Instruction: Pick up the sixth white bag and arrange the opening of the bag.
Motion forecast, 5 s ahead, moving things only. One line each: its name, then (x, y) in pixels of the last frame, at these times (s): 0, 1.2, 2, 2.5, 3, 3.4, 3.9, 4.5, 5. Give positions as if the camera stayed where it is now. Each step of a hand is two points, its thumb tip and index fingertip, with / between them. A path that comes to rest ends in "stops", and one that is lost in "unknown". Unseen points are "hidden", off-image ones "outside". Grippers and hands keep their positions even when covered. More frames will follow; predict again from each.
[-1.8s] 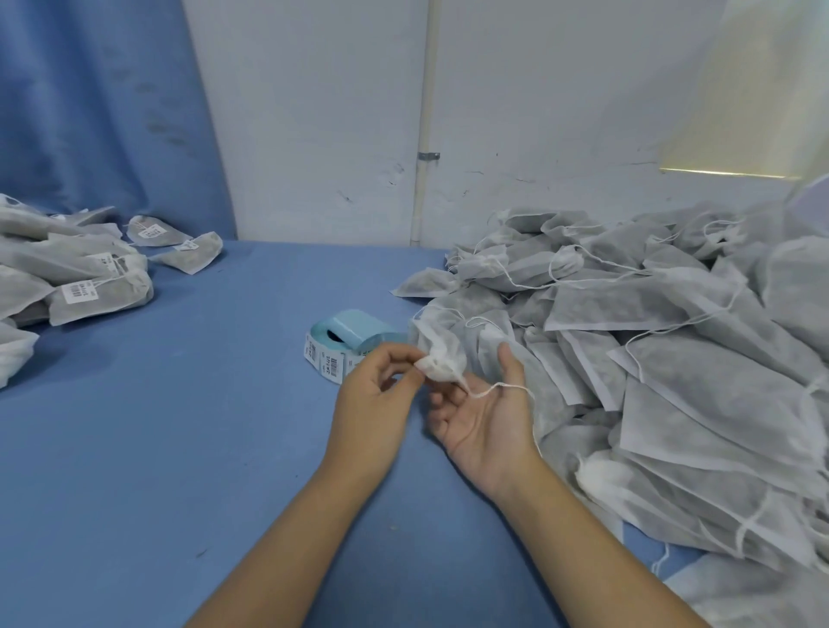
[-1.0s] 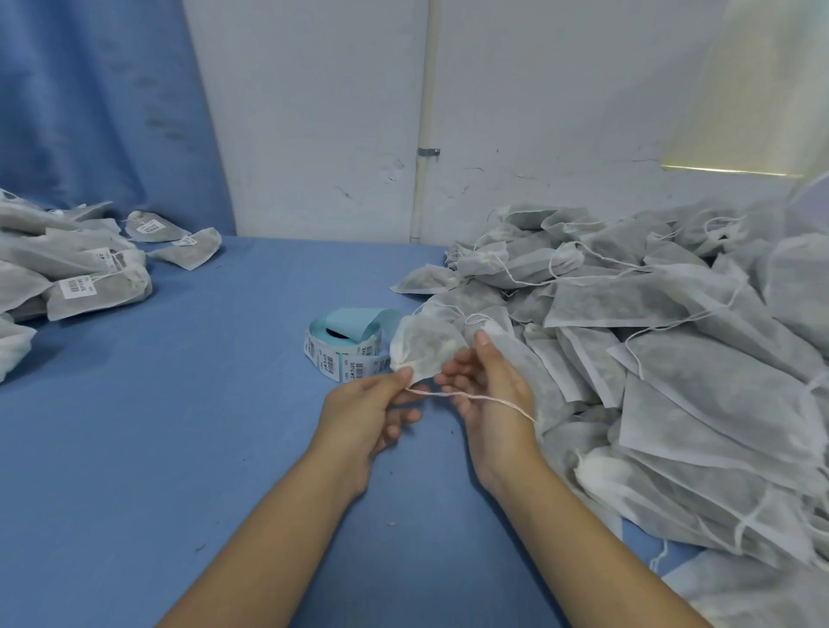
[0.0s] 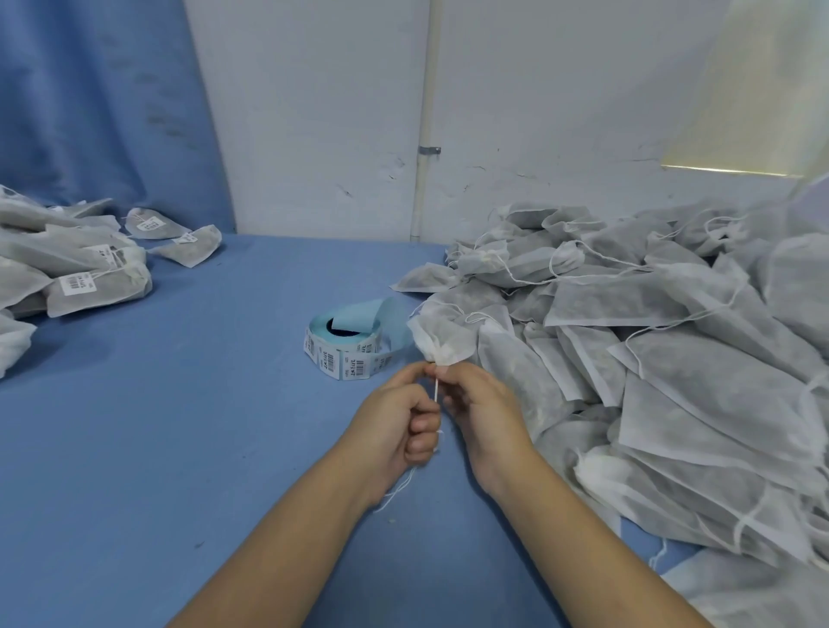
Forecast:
white drawstring bag: (443, 333) (444, 320) (458, 363) (428, 380) (429, 376) (429, 368) (424, 359) stops
left hand: (425, 413)/(446, 373) (437, 366)/(452, 365) (438, 365)/(456, 373) (391, 358)/(405, 362) (408, 365)/(418, 374) (407, 363)/(422, 365) (416, 373)/(428, 380) (414, 376)/(424, 386) (415, 376)/(426, 388)
right hand: (433, 372)/(428, 375) (456, 376)/(452, 326) (466, 355)/(458, 332) (424, 369)/(422, 361) (415, 385)/(416, 390) (421, 376)/(422, 384) (447, 363)/(448, 369) (461, 365)/(463, 375) (460, 364)/(464, 374)

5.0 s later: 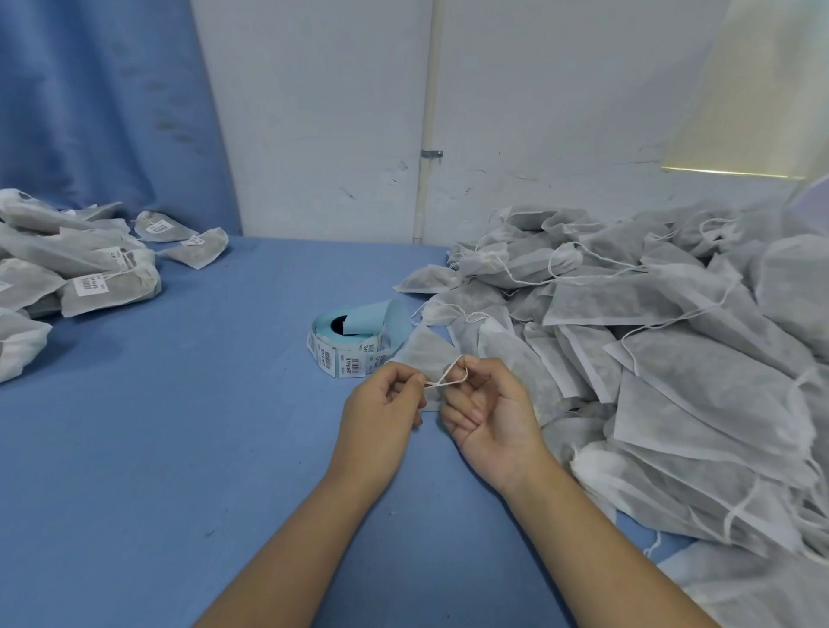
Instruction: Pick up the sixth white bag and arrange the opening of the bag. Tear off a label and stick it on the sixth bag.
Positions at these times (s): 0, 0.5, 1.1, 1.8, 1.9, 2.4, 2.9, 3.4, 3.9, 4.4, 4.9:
white drawstring bag: (429, 359) (428, 368) (396, 351) (389, 348) (385, 349) (365, 389) (391, 401) (411, 403) (386, 398) (401, 406) (395, 399)
white barcode label: hidden hidden hidden hidden hidden hidden hidden hidden (421, 347) (433, 352) (448, 358)
left hand: (416, 374)/(427, 385) (401, 404)/(416, 369) (341, 333)/(347, 328) (395, 337)/(408, 339) (389, 340)/(398, 337) (341, 378)/(368, 372) (372, 395)/(402, 376) (391, 402)/(422, 375) (368, 399)/(391, 382) (387, 407)/(415, 392) (383, 394)/(402, 384)
right hand: (460, 361)/(463, 372) (467, 352)/(465, 355) (429, 364)/(433, 366) (425, 369)/(428, 369) (423, 371)/(425, 372) (436, 386)/(429, 372) (439, 382)/(439, 364) (444, 368)/(460, 338) (449, 364)/(472, 351) (426, 373)/(423, 348) (465, 352)/(458, 341)

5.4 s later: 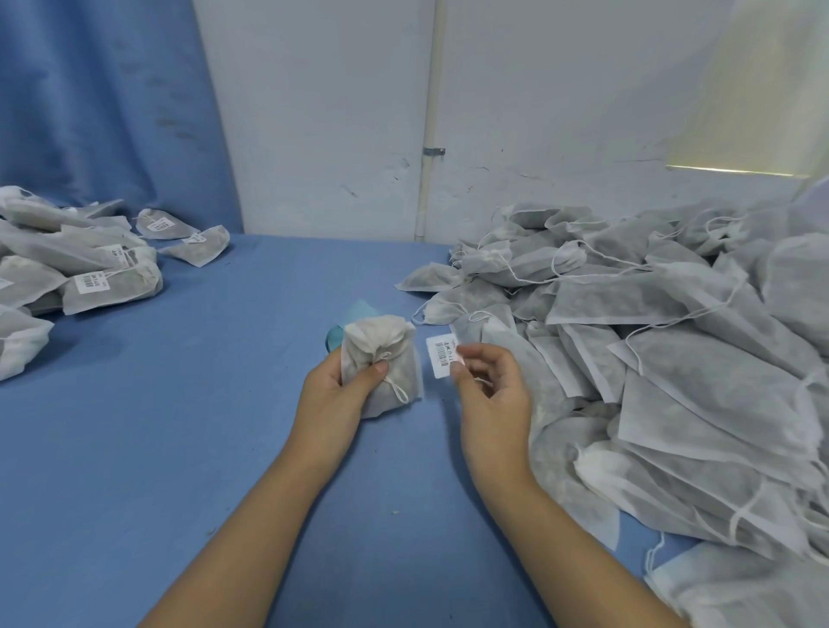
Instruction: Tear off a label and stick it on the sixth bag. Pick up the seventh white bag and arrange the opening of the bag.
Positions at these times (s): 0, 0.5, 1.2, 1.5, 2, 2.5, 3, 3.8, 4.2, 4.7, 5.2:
white drawstring bag: (383, 364) (383, 361) (392, 357) (395, 353) (424, 338) (421, 341) (428, 329) (65, 300) stops
white drawstring bag: (530, 370) (530, 370) (530, 370) (530, 370) (530, 370) (530, 370) (530, 370) (491, 346) (487, 347) (447, 373) (463, 331)
white barcode label: (444, 355) (405, 404) (410, 400) (412, 386) (438, 365) (428, 367) (438, 364) (104, 282) stops
left hand: (382, 361)/(388, 348) (389, 361)/(392, 357) (398, 353)/(407, 352) (395, 337)/(411, 339) (415, 356)/(433, 354) (408, 358)/(427, 356) (422, 361)/(423, 375) (410, 355)/(427, 346) (394, 367)/(410, 364) (420, 382)/(439, 329) (432, 370)/(446, 373)
right hand: (454, 362)/(459, 347) (423, 396)/(413, 345) (382, 391)/(422, 329) (384, 385)/(419, 370) (432, 353)/(419, 365) (443, 348)/(425, 365) (460, 343)/(441, 359) (493, 382)/(482, 342) (506, 378)/(490, 322) (473, 389)/(447, 349) (456, 366)/(439, 369)

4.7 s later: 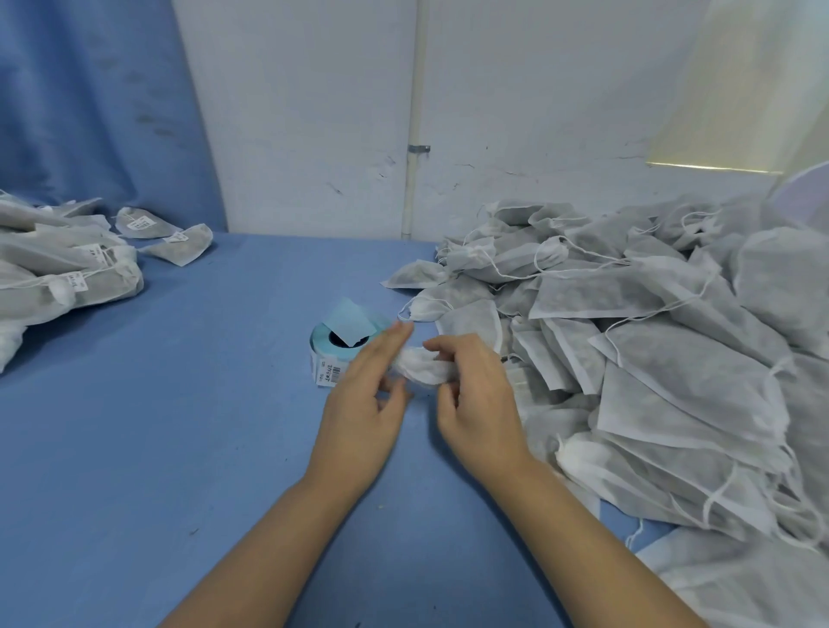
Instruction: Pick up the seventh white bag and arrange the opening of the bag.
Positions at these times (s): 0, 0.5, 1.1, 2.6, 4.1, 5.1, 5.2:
white drawstring bag: (426, 366) (443, 326) (441, 329) (444, 326) (416, 346) (412, 340) (412, 340)
left hand: (404, 377)/(422, 325) (416, 366)/(430, 369) (406, 378)/(427, 375) (406, 382)/(406, 393) (405, 368)/(417, 369) stops
right hand: (457, 384)/(431, 344) (440, 361)/(424, 365) (415, 372)/(404, 414) (444, 358)/(439, 368) (411, 381)/(410, 386) (437, 359)/(429, 366) (434, 359)/(424, 366)

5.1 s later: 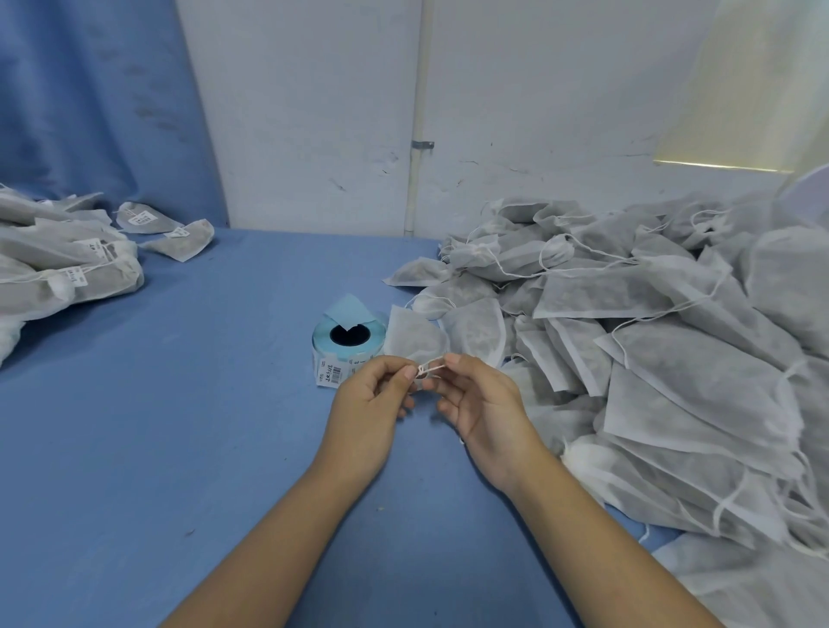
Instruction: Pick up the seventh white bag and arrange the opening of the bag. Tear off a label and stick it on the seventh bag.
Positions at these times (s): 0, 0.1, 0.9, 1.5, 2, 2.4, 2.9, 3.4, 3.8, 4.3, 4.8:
white drawstring bag: (414, 339) (414, 338) (417, 341) (419, 357) (391, 319) (409, 324) (378, 314) (380, 347) (382, 399) (402, 406) (405, 406)
left hand: (409, 367)/(421, 369) (404, 365)/(417, 369) (405, 369)/(420, 373) (415, 406)/(426, 373) (347, 299)/(342, 304) (388, 347)/(376, 294) (389, 312)/(361, 293) (376, 340)/(383, 327) (357, 374)/(384, 379) (384, 396)/(421, 391) (385, 399)/(426, 376)
right hand: (439, 359)/(431, 365) (436, 359)/(426, 366) (443, 360)/(446, 365) (455, 369)/(456, 374) (433, 359)/(446, 354) (446, 351)/(443, 345) (425, 372)/(419, 364) (404, 389)/(390, 358) (436, 371)/(426, 363) (437, 366)/(433, 338) (434, 360)/(426, 354)

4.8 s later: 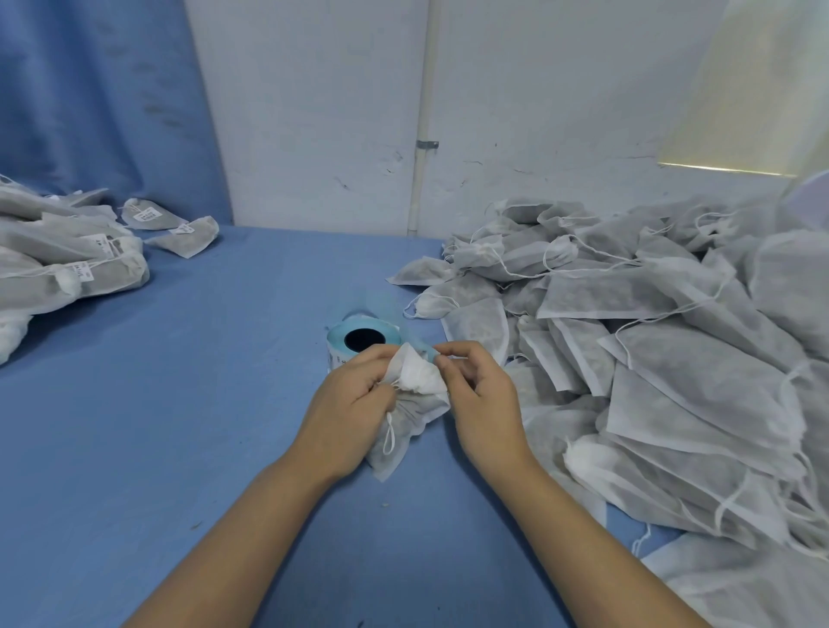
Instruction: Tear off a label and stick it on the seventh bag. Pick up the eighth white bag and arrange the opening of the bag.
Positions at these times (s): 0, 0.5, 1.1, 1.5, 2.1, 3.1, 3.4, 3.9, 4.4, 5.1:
white drawstring bag: (409, 403) (401, 365) (393, 352) (400, 350) (432, 331) (425, 323) (74, 303) stops
white drawstring bag: (478, 326) (478, 326) (478, 326) (478, 326) (478, 326) (478, 326) (478, 326) (477, 330) (438, 321) (438, 337)
white barcode label: hidden (463, 336) (408, 397) (418, 390) (445, 365) (430, 351) (58, 307) stops
left hand: (389, 396)/(431, 373) (390, 366)/(396, 314) (396, 353)/(402, 337) (403, 353)/(409, 336) (434, 345)/(436, 344) (409, 347)/(412, 360) (353, 300)/(333, 269) (433, 366)/(450, 359) (421, 369)/(436, 360) (435, 375)/(449, 391)
right hand: (438, 358)/(430, 352) (476, 351)/(468, 340) (424, 385)/(421, 328) (386, 388)/(426, 320) (422, 355)/(432, 353) (460, 335)/(440, 352) (437, 351)/(433, 356) (457, 381)/(469, 356) (463, 367)/(455, 334) (437, 380)/(445, 327)

